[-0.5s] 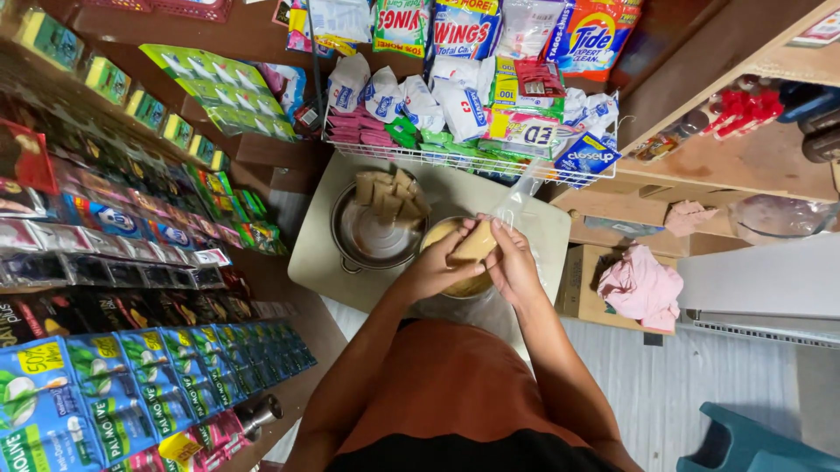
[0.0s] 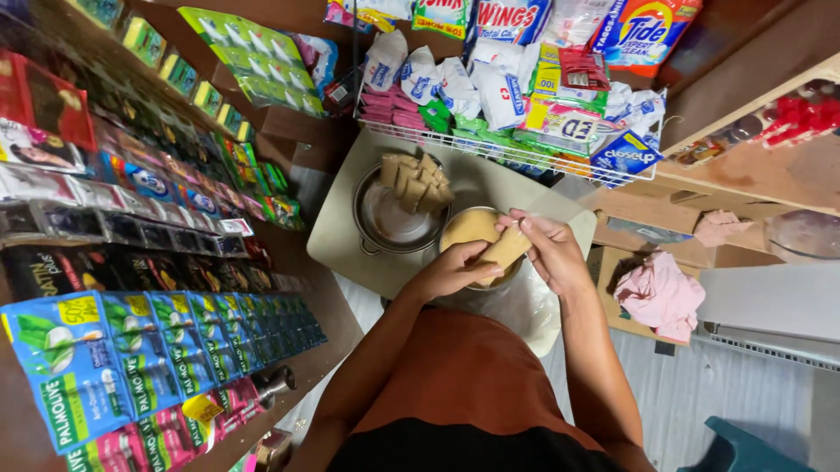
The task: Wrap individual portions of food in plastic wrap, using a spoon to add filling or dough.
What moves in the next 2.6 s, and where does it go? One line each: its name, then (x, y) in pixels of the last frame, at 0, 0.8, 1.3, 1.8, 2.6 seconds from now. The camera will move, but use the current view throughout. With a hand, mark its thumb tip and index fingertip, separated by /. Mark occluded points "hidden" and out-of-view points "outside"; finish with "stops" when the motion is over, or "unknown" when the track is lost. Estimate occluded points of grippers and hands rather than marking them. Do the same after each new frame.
tan filled plastic packet: (505, 249) (501, 256) (479, 231) (498, 225) (491, 239)
left hand: (496, 269)/(503, 262) (503, 261)/(513, 252) (458, 219)/(480, 219) (472, 221)/(469, 202) (482, 220)/(485, 210)
right hand: (526, 221)/(511, 213) (523, 226)/(505, 215) (482, 265)/(481, 233) (533, 231)/(518, 218) (509, 243)/(505, 231)

